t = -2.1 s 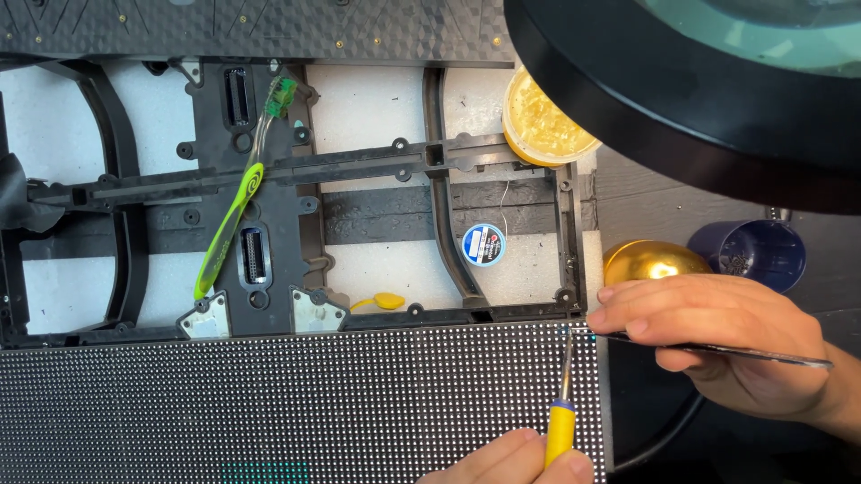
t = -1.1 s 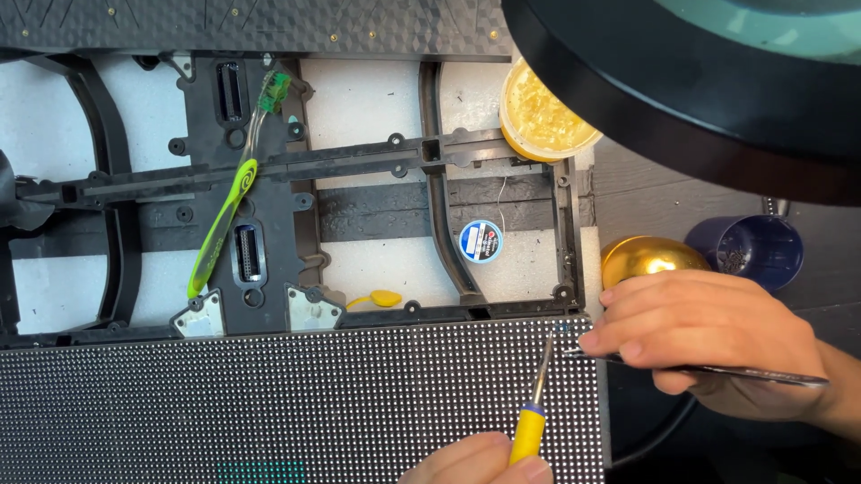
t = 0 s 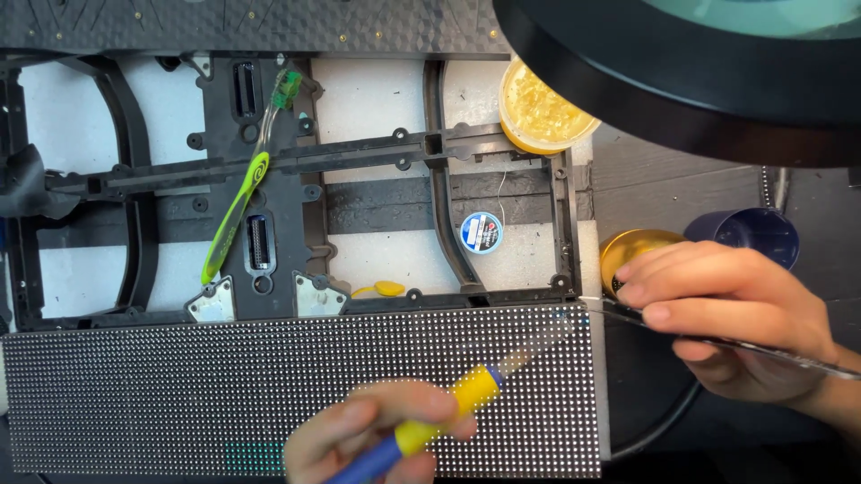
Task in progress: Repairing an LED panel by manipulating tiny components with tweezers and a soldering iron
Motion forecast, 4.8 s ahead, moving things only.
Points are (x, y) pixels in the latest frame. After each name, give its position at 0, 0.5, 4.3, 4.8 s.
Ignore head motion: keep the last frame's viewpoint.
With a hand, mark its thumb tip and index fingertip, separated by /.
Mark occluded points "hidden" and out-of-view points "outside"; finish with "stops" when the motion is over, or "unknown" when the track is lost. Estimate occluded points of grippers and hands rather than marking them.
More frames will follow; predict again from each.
yellow and blue soldering iron: (451, 406) (500, 407) hidden hidden
black metal tweezers: (727, 342) (725, 353) (639, 301) (580, 300)
left hand: (377, 455)/(332, 413) (489, 480)/(512, 414) outside outside
right hand: (698, 344)/(654, 313) (699, 353)/(651, 340) (641, 316)/(603, 289) outside

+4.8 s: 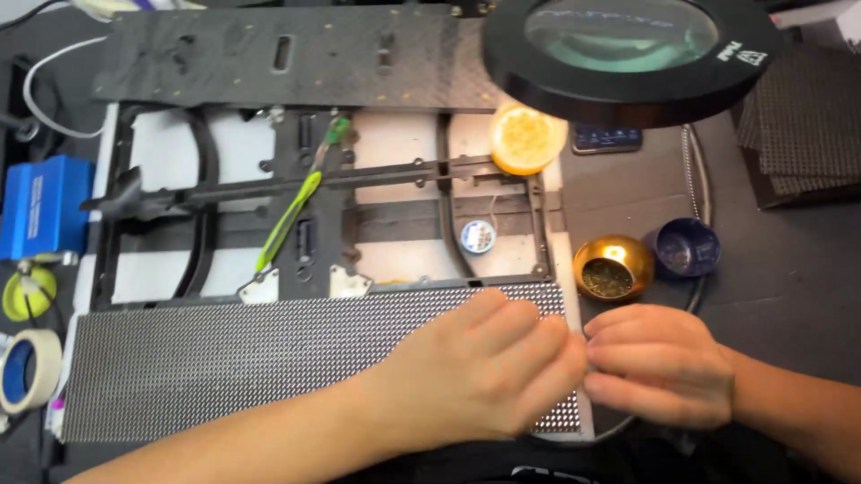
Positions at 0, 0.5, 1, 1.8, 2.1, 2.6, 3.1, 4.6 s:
black metal tweezers: (560, 245) (492, 214) (479, 238) (485, 246) (485, 247) (488, 249) stops
left hand: (567, 355)/(559, 343) (527, 230)/(536, 216) (518, 245)/(503, 232) (527, 253)/(513, 245) (529, 251)/(513, 244) (529, 257)/(515, 247) stops
right hand: (605, 385)/(593, 372) (597, 382)/(551, 358) (581, 343)/(540, 353) (592, 334)/(545, 350) stops

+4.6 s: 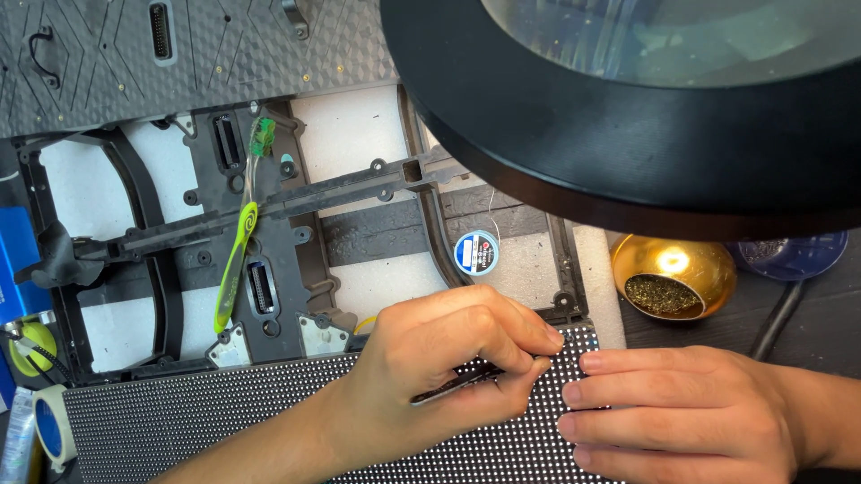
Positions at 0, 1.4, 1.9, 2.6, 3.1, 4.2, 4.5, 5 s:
left hand: (543, 378)/(519, 373) (539, 370)/(511, 373) (539, 372)/(515, 371) (537, 357)/(509, 364) (543, 389)/(522, 379) stops

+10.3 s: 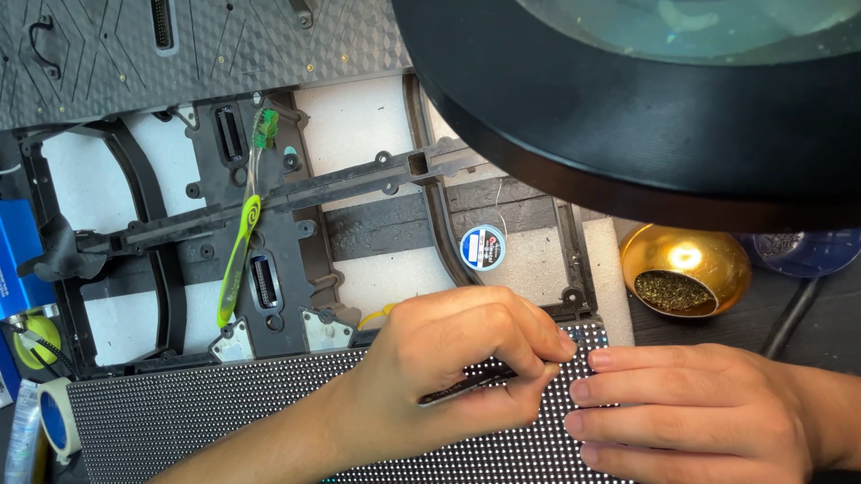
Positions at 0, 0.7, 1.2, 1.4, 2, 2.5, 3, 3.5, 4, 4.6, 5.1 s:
black metal tweezers: (484, 379) (485, 379) (478, 375) (483, 376) (478, 376) (481, 378) (482, 379) (477, 375) (480, 375) (480, 332) (469, 286)
left hand: (554, 391)/(532, 377) (552, 389)/(534, 376) (553, 388)/(525, 375) (552, 390)/(532, 378) (552, 382)/(525, 373) (550, 388)/(531, 376) (553, 390)/(533, 378) (551, 385)/(527, 371) (549, 382)/(528, 373) (544, 341)/(513, 331) (543, 352)/(526, 331)

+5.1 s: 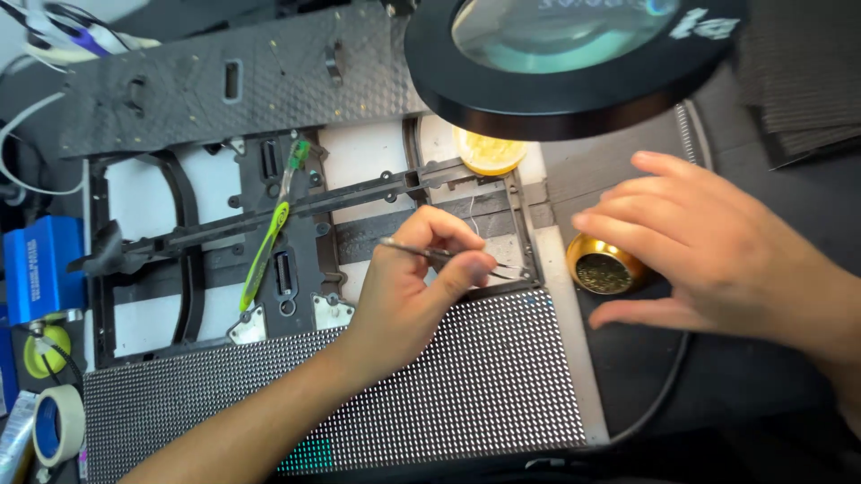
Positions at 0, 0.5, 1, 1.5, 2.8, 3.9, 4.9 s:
black metal tweezers: (447, 258) (482, 211) (476, 200) (404, 224) (315, 387) stops
green toothbrush: (276, 225) (276, 225) (276, 225) (276, 225) (270, 235) (413, 229) (469, 224)
gold round soldering tip cleaner: (608, 262) (610, 273) (621, 284) (617, 291) (601, 246) (597, 254) (597, 254)
clear plastic spray bottle: hidden hidden hidden hidden hidden outside (570, 400)
left hand: (489, 259)/(480, 252) (526, 247)/(493, 219) (526, 249)/(503, 238) (434, 262)/(423, 261) (191, 373)/(185, 360) (393, 283)/(328, 287) (412, 240)/(382, 256)
right hand: (590, 322)/(589, 226) (603, 340)/(590, 264) (615, 359)/(602, 282) (613, 370)/(593, 292) (633, 227)/(631, 199) outside (542, 418)/(511, 344)

